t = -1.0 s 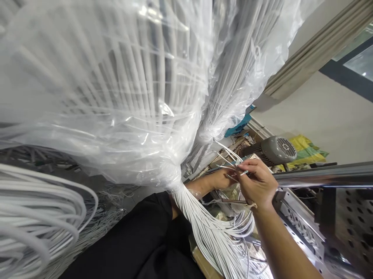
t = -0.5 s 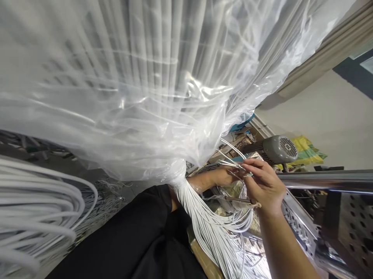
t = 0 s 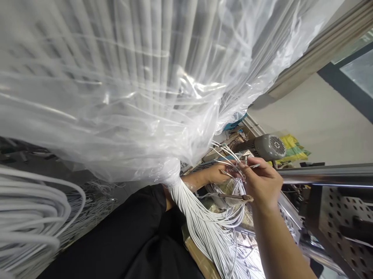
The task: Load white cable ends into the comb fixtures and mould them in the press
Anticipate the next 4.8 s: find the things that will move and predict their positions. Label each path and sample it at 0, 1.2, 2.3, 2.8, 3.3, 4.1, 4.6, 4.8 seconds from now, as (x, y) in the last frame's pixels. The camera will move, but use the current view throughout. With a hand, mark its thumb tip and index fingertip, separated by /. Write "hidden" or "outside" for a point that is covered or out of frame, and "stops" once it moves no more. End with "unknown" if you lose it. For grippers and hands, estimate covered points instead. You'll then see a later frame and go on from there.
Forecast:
bunch of white cables: (236, 174) (240, 175) (232, 176) (237, 178) (239, 183) (243, 192) (242, 185) (243, 185)
single white cable with connector: (240, 162) (256, 155) (290, 177) (319, 174) (352, 183) (253, 185) (247, 180) (251, 181)
left hand: (243, 180)/(244, 168) (246, 179)/(245, 178) (239, 176)/(239, 177) (236, 179)/(242, 175) unknown
right hand: (241, 164)/(248, 160) (257, 151)/(264, 140) (296, 177)/(320, 175) (337, 174)/outside outside (244, 187)/(269, 168) (240, 188)/(248, 171) (242, 188)/(248, 172)

